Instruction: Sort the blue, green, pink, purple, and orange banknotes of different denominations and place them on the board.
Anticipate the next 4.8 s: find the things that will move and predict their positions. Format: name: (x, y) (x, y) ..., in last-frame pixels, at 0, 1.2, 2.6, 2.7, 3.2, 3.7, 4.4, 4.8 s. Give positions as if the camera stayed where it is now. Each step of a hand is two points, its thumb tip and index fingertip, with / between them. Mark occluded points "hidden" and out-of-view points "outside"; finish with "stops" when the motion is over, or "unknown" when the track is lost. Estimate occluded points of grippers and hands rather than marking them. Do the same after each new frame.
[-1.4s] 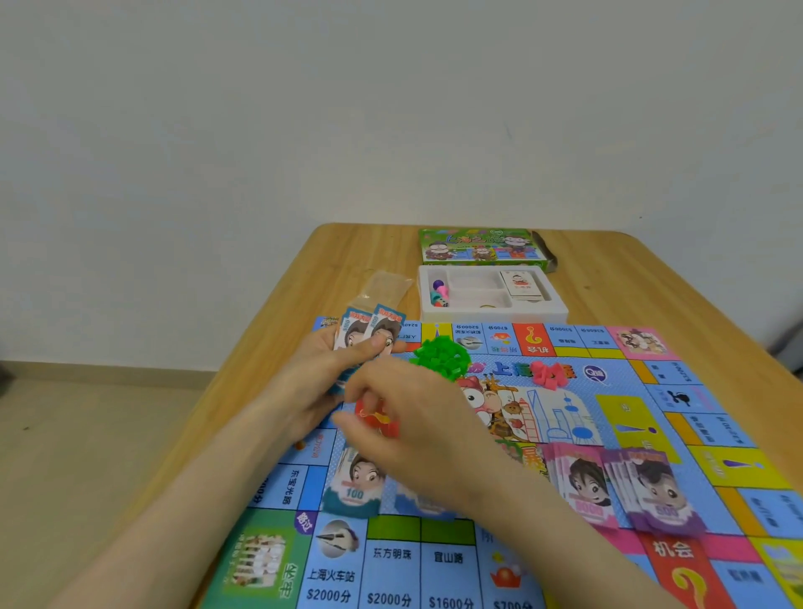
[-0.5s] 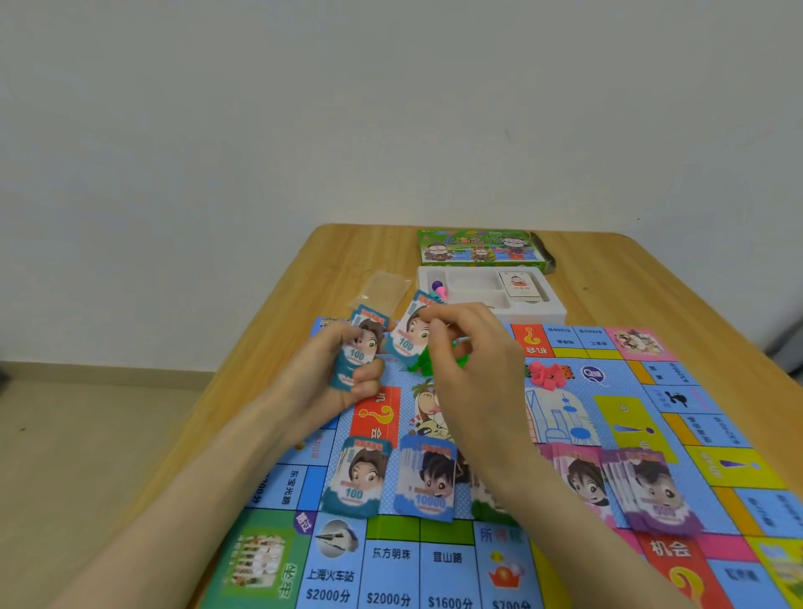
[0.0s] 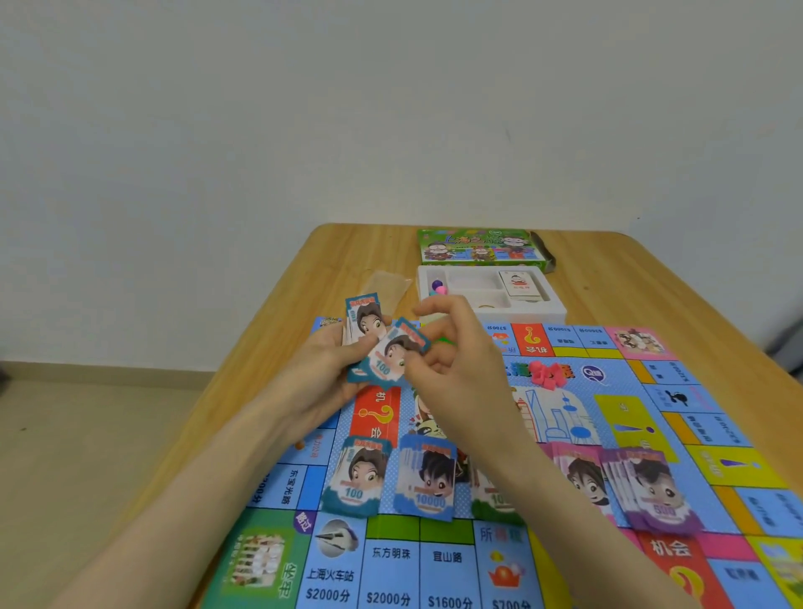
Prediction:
teal 100 banknote: (394, 352) (363, 475) (363, 477) (363, 477) hidden hidden hidden hidden
teal 100 banknote: (366, 323) (382, 328) (426, 336) (418, 342) (354, 473) (361, 474) stops
teal 100 banknote: hidden hidden (367, 331) (360, 333) (358, 321) (360, 321) (375, 322) (402, 337)
left hand: (382, 335)/(400, 323) (390, 346)/(396, 335) (379, 336)/(400, 341) (370, 329)/(402, 321) (369, 320)/(390, 314) (371, 322)/(392, 315) (381, 330)/(395, 325) (401, 355)/(406, 342)
right hand: (403, 346)/(406, 320) (325, 521)/(329, 421) (438, 319)/(437, 313) (426, 328)/(425, 307) (346, 435)/(348, 431) (348, 438)/(359, 421) (317, 435)/(352, 410) (406, 331)/(424, 314)

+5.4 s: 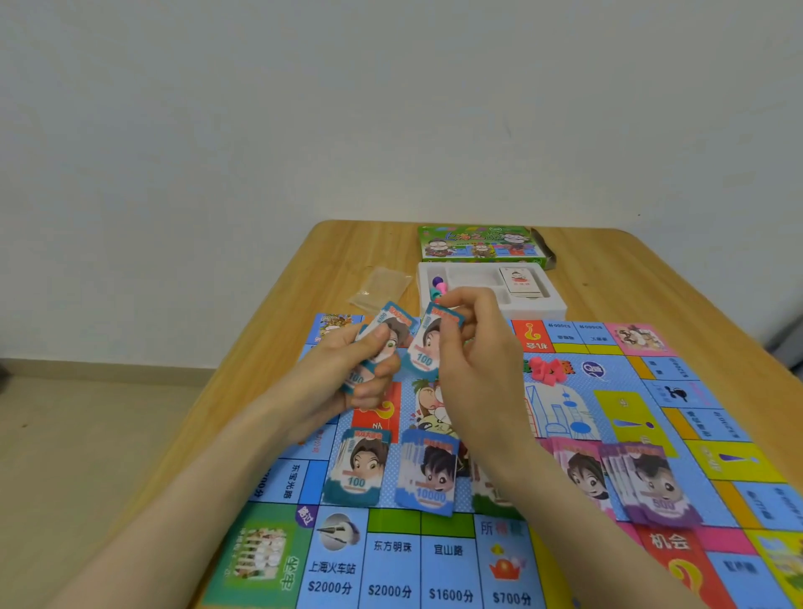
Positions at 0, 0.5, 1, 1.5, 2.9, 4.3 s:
teal 100 banknote: (433, 339) (358, 447) (365, 464) (368, 457) (367, 469) hidden
teal 100 banknote: (385, 334) (362, 320) (366, 323) (357, 319) (409, 340) (366, 464)
left hand: (393, 328)/(400, 346) (357, 303)/(397, 320) (361, 304)/(401, 323) (353, 300)/(395, 317) (408, 352)/(413, 354) (368, 303)/(393, 318)
right hand: (444, 312)/(433, 304) (358, 407)/(346, 398) (351, 418)/(345, 411) (322, 468)/(345, 412) (412, 327)/(423, 327) (340, 435)/(354, 402)

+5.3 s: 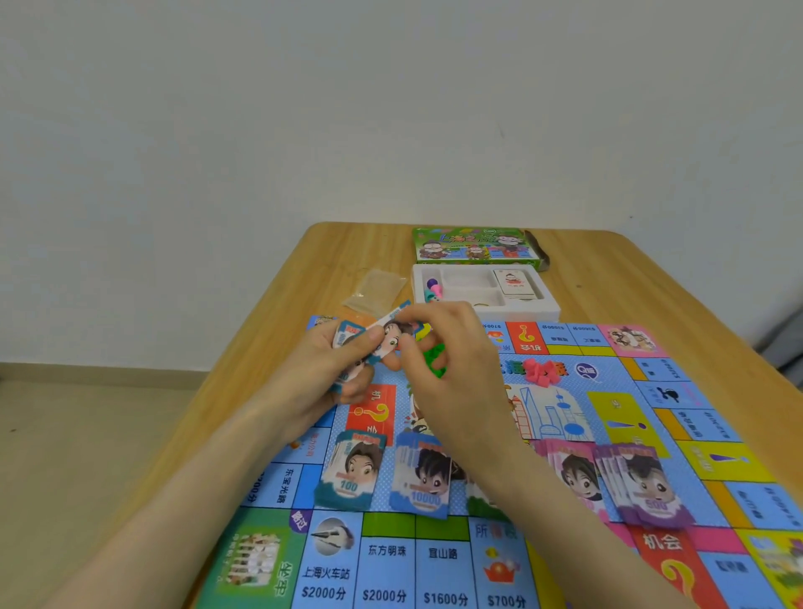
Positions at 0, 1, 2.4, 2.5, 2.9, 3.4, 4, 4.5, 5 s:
teal 100 banknote: (389, 337) (374, 392) (359, 463) (359, 463) (359, 463) (359, 463) hidden hidden hidden
teal 100 banknote: hidden (365, 342) (367, 342) (370, 345) (380, 346) (360, 392) (358, 464) stops
left hand: (386, 327)/(387, 345) (377, 332)/(388, 326) (380, 339)/(388, 330) (382, 345)/(393, 330) (375, 319)/(400, 331) (373, 327)/(378, 331) (372, 323)/(383, 325) (372, 324)/(383, 327) (377, 330)/(378, 330)
right hand: (399, 331)/(391, 324) (382, 357)/(379, 346) (361, 369)/(367, 359) (380, 353)/(378, 335) (401, 337)/(392, 329) (369, 365)/(375, 341) (361, 426)/(341, 407) (319, 496)/(317, 412) (375, 358)/(375, 360)

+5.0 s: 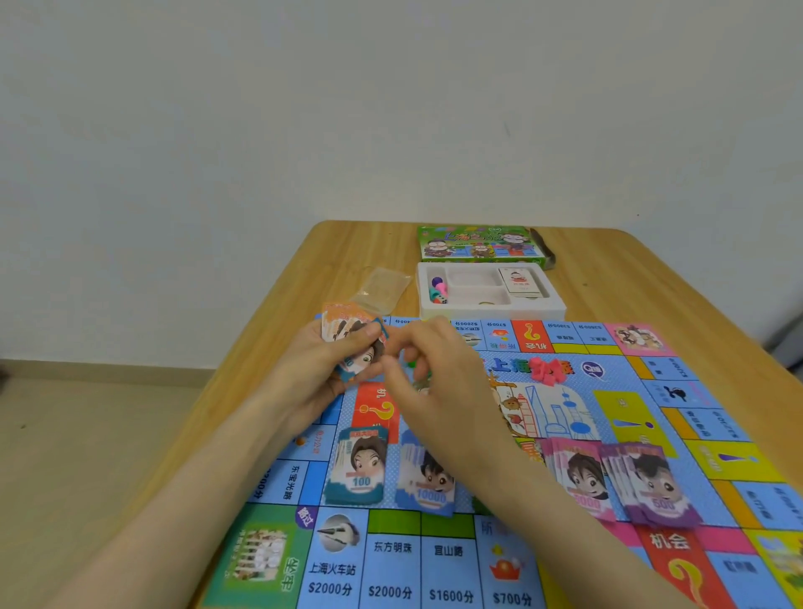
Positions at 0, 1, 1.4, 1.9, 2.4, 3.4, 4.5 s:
teal 100 banknote: (361, 352) (371, 372) (361, 453) (364, 460) stops
stack of orange banknotes: (341, 324) (340, 338) (336, 337) (336, 339) (346, 332) (406, 319) (371, 344)
left hand: (383, 328)/(383, 328) (346, 297)/(374, 294) (337, 294)/(349, 306) (335, 293)/(355, 303) (362, 329)/(384, 311) (392, 328)/(417, 340) (402, 310)/(415, 354)
right hand: (380, 356)/(381, 358) (381, 349)/(400, 351) (354, 409)/(350, 409) (332, 436)/(345, 401) (315, 474)/(333, 409) (407, 331)/(396, 355) (370, 357)/(372, 389)

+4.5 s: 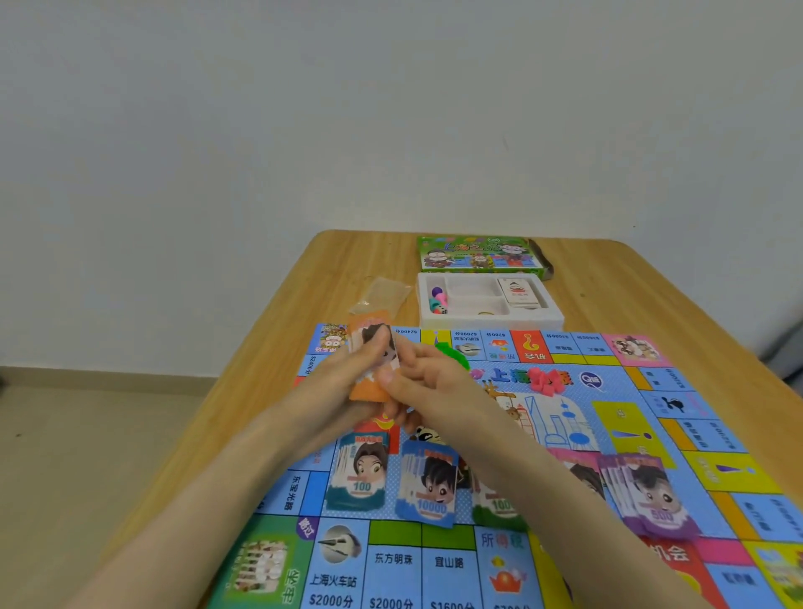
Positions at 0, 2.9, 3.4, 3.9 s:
stack of orange banknotes: (373, 355) (742, 483) (733, 495) hidden
right hand: (371, 368)/(373, 400) (719, 537)/(671, 454) (714, 546)/(648, 439) (639, 530)/(585, 421)

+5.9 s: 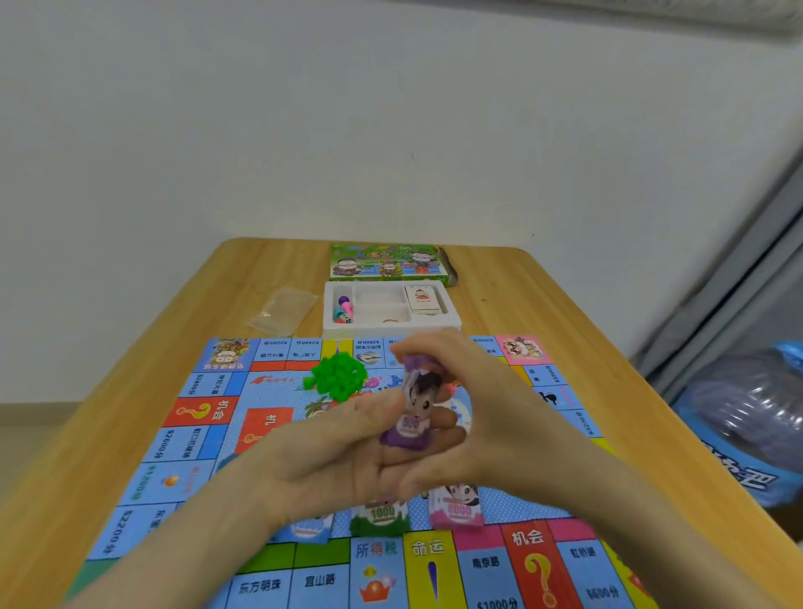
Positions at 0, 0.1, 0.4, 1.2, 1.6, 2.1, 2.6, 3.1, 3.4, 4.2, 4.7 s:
stack of purple 500 banknotes: (415, 403) (411, 397) (412, 407) (394, 431) (406, 431) (422, 432) (523, 455) (520, 483) (517, 486) stops
left hand: (403, 426)/(449, 405) (405, 410)/(448, 391) (414, 401)/(457, 394) (420, 394)/(441, 420) unknown

